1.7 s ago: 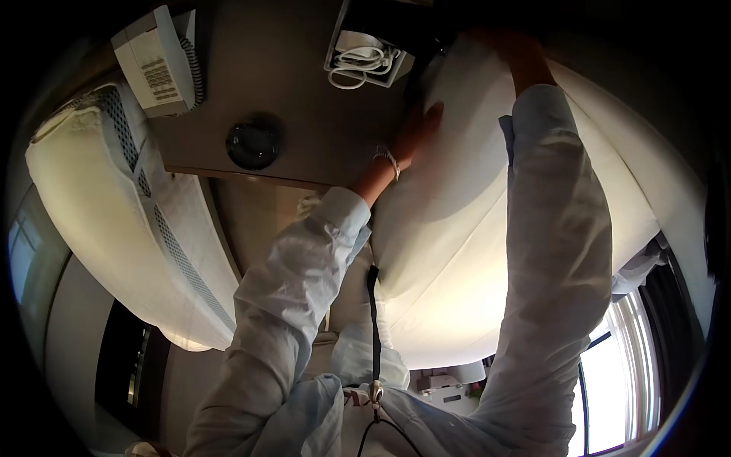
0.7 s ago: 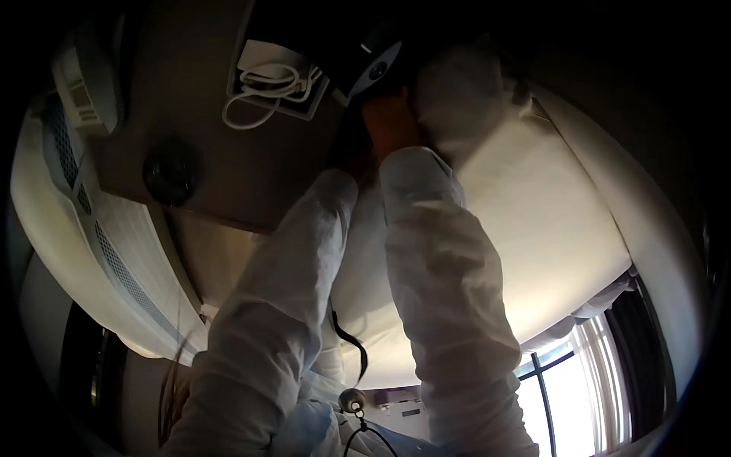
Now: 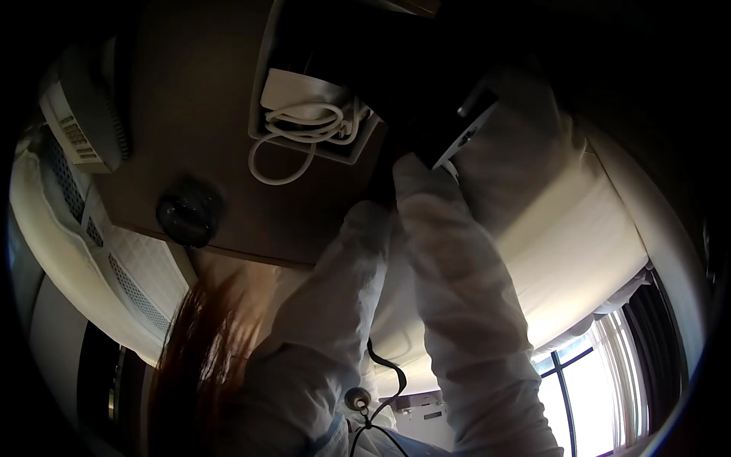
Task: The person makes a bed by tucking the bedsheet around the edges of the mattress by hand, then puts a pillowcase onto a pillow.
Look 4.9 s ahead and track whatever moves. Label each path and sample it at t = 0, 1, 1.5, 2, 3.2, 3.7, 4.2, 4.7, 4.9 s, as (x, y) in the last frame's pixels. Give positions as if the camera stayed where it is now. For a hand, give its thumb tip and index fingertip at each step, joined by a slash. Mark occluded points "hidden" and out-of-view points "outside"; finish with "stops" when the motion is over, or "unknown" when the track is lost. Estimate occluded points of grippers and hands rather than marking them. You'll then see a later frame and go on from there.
white bedsheet: (543, 246) (561, 261) (558, 260) (565, 257) (542, 307) (454, 250) stops
right hand: (414, 114)/(424, 100) (405, 84)/(414, 72) (401, 91)/(410, 77) (402, 99)/(411, 82) (434, 204)/(436, 174) outside/(401, 456) outside outside outside

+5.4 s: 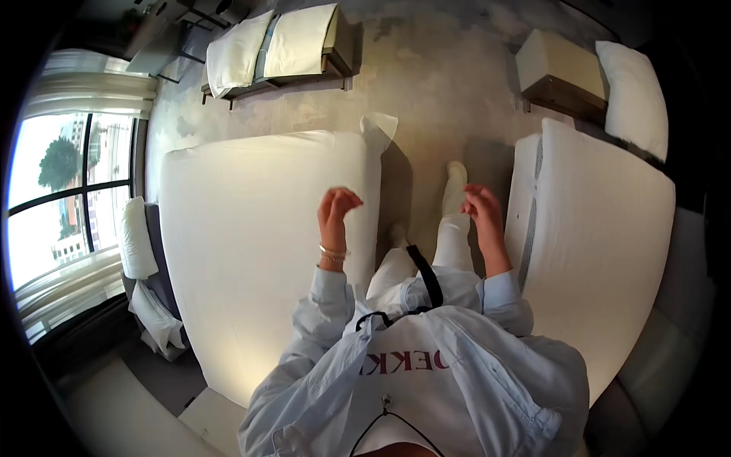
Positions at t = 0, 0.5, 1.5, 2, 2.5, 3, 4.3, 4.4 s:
white bedsheet: (257, 234) (257, 234) (343, 131) (331, 142) (319, 160) (321, 165) (312, 170) (314, 169)
left hand: (339, 192)/(350, 194) (389, 157)/(390, 152) (369, 132)/(352, 134) (363, 144)/(360, 142) (383, 144)/(380, 132) (369, 161)/(358, 155) (360, 182)/(348, 187) (360, 180)/(348, 184)
right hand: (470, 192)/(463, 189) (403, 120)/(397, 119) (382, 116)/(382, 113) (383, 134)/(388, 129) (370, 170)/(370, 170) (365, 164)/(359, 165) (366, 168)/(357, 167) (363, 172)/(355, 173)

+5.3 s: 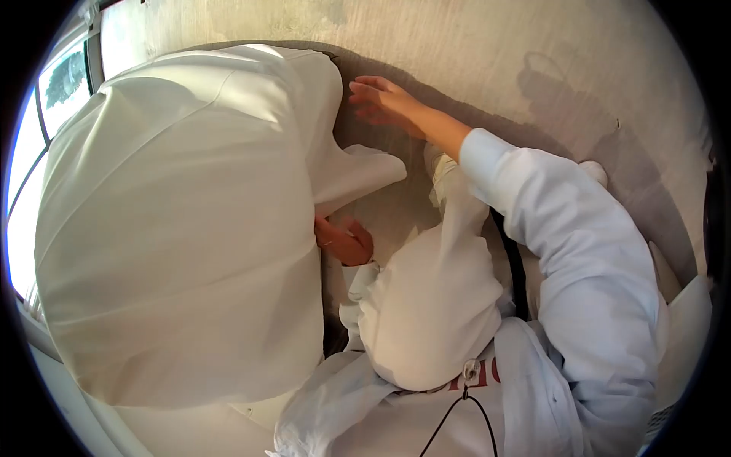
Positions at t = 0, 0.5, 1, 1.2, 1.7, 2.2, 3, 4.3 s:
white bedsheet: (183, 223) (184, 222) (185, 227) (181, 230) (184, 217) (180, 210) (177, 219) (181, 208)
left hand: (356, 217)/(315, 210) (321, 197)/(299, 195) (329, 198)/(303, 198) (333, 197)/(298, 199) (334, 198)/(298, 201) (338, 202)/(302, 204) (337, 185)/(297, 190) (342, 195)/(314, 184)
right hand: (353, 89)/(356, 85) (315, 90)/(306, 100) (294, 88)/(286, 79) (313, 137)/(305, 107) (326, 151)/(287, 143) (347, 157)/(314, 143) (331, 166)/(301, 164) (312, 182)/(290, 175)

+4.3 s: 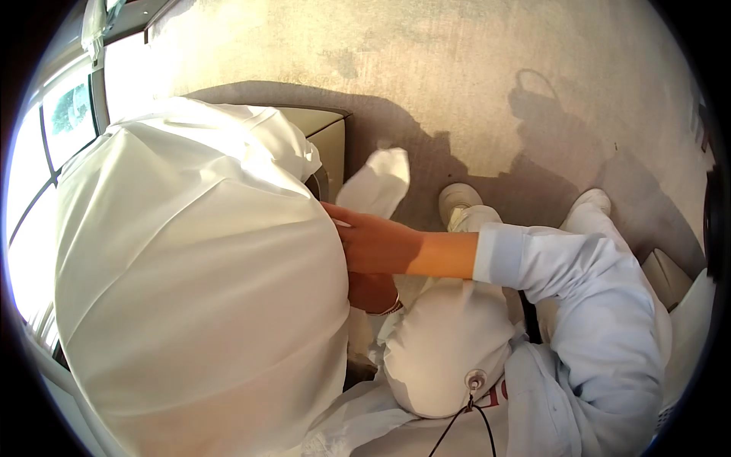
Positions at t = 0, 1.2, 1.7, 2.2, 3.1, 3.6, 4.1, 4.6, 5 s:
white bedsheet: (200, 268) (205, 302) (203, 273) (204, 291) (228, 260) stops
left hand: (364, 256)/(337, 248) (381, 258)/(340, 253) (372, 234)/(322, 241) (371, 239)/(322, 241) (394, 254)/(395, 231) (511, 296)/(591, 260) unknown
right hand: (338, 248)/(315, 242) (376, 234)/(365, 227) (339, 244)/(314, 238) (349, 243)/(326, 235) (394, 208)/(367, 224) unknown

